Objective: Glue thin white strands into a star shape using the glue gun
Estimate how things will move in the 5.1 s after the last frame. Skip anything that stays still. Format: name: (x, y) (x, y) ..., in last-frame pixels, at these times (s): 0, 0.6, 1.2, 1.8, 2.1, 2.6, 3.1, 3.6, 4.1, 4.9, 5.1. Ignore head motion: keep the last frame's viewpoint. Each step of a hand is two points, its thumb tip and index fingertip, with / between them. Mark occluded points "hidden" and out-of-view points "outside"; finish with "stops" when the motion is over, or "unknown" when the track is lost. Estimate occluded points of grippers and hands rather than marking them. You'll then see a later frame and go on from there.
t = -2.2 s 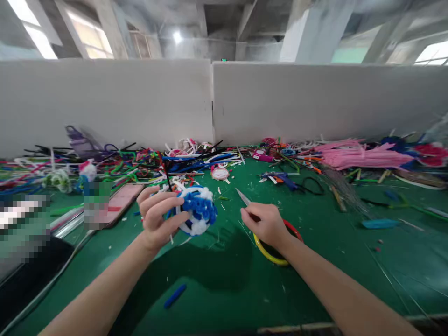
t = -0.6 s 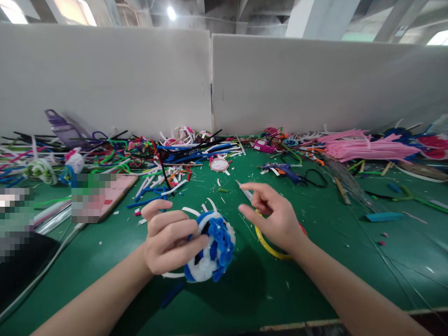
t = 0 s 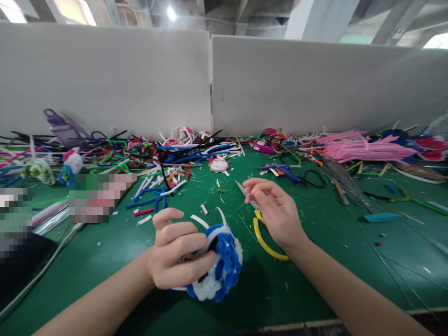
blue and white pipe-cleaner craft: (218, 264) (218, 267) (186, 204) (186, 183) (187, 184) (200, 193) (214, 204) (208, 202) (210, 202) (216, 205) (214, 204)
left hand: (208, 245)/(213, 256) (208, 249)/(212, 259) (188, 200)/(179, 188) (190, 189)/(186, 187) (190, 189)/(188, 190) (199, 195)/(198, 193) (213, 208)/(213, 201) (207, 202)/(207, 197) (210, 204)/(208, 197) (218, 214)/(214, 202) (216, 211)/(212, 200)
right hand: (258, 193)/(253, 197) (236, 215)/(235, 219) (255, 186)/(252, 187) (261, 181)/(262, 174) (257, 188)/(255, 183) (243, 201)/(239, 195) (228, 215)/(226, 209) (245, 204)/(239, 206) (244, 201)/(244, 200) (240, 209)/(238, 210) (241, 207)/(238, 208)

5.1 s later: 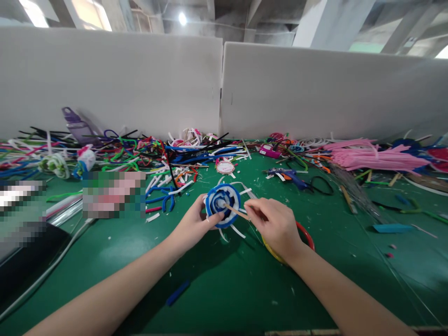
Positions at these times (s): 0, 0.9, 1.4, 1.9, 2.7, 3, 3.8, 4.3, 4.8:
blue and white pipe-cleaner craft: (223, 205) (220, 206) (210, 193) (226, 195) (210, 193) (215, 204) (222, 220) (221, 213) (198, 185)
left hand: (225, 212)/(220, 201) (221, 214)/(220, 205) (212, 204)/(204, 182) (209, 205)/(200, 175) (212, 201)/(215, 197) (208, 201)/(213, 197) unknown
right hand: (250, 209)/(246, 210) (250, 212)/(243, 210) (245, 220)/(236, 216) (229, 219)/(223, 224) (212, 210)/(211, 211) (252, 193)/(252, 172) (208, 246)/(217, 193) (224, 249)/(251, 167) (254, 186)/(250, 165)

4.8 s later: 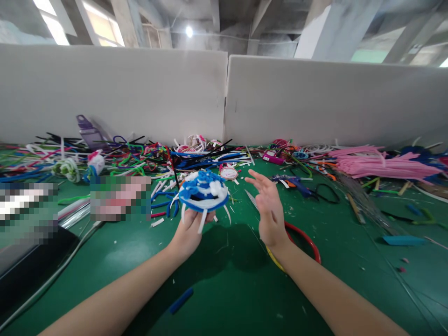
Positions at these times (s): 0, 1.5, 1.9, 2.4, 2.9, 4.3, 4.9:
blue and white pipe-cleaner craft: (204, 191) (188, 179) (196, 187) (207, 205) (203, 202) (215, 209) (202, 195)
left hand: (208, 206)/(210, 218) (188, 189)/(200, 186) (201, 193)/(212, 204) (214, 222)/(210, 218) (211, 222)/(209, 220) (214, 217)/(214, 224) (207, 199)/(201, 215)
right hand: (259, 194)/(254, 174) (245, 197)/(241, 183) (236, 209)/(234, 183) (223, 247)/(219, 212) (220, 248)/(209, 217) (235, 206)/(228, 197) (238, 199)/(237, 203)

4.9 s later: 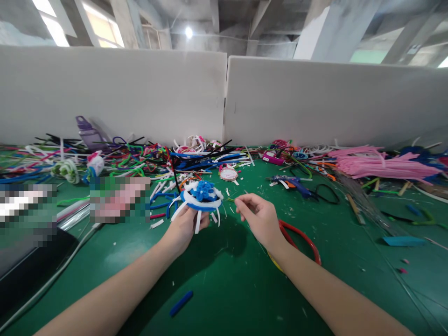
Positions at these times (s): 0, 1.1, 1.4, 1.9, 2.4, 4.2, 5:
blue and white pipe-cleaner craft: (201, 197) (190, 192) (204, 199) (228, 235) (232, 234) (172, 143) (167, 146)
left hand: (206, 200)/(200, 216) (195, 196)/(193, 204) (208, 204)/(202, 217) (232, 232)/(219, 246) (232, 233)/(216, 246) (171, 142)/(164, 135) (183, 202)/(185, 200)
right hand: (237, 201)/(236, 204) (237, 202)/(235, 205) (241, 204)/(237, 187) (229, 219)/(217, 208) (241, 210)/(229, 198) (236, 207)/(232, 198) (233, 214)/(229, 205)

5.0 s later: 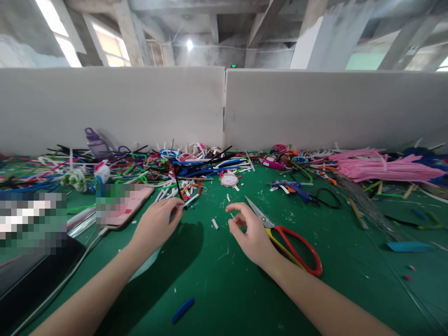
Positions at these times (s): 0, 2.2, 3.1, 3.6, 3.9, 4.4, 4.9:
red and yellow scissors: (275, 232) (292, 232) (299, 231) stops
thin white strand: hidden hidden hidden hidden hidden (202, 195) (268, 170)
right hand: (231, 220)/(227, 211) (301, 242)/(295, 234) (307, 243)/(298, 233) (308, 243)/(299, 233) (306, 242)/(298, 232) (254, 219)/(243, 217) (266, 172)/(261, 184)

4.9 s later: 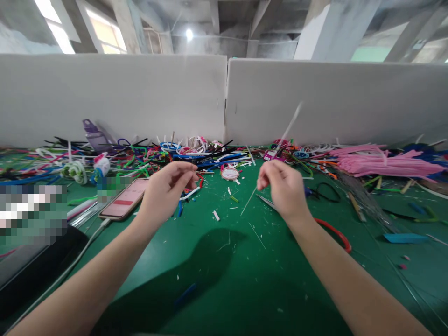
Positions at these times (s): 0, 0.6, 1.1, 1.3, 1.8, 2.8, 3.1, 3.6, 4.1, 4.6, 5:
thin white strand: (271, 161) (210, 173) (210, 186) (212, 189) (213, 192) (245, 160) (242, 153) (229, 165) (224, 194) (226, 197) (266, 208)
left hand: (192, 177)/(199, 174) (214, 172)/(217, 167) (214, 190)/(212, 187) (212, 191)/(210, 192) (209, 189)/(208, 189) (191, 176)/(191, 176) (219, 192)/(224, 190) (224, 213)/(228, 213) (223, 216)/(225, 216) (220, 211)/(224, 208) (208, 200)/(212, 201)
right hand: (269, 162)/(264, 174) (214, 195)/(205, 199) (212, 201)/(209, 208) (212, 202)/(209, 209) (218, 196)/(214, 200) (251, 180)/(243, 182) (239, 185)/(232, 184) (225, 197)/(222, 195) (225, 198)/(216, 198) (231, 196)/(226, 194) (280, 225)/(279, 234)

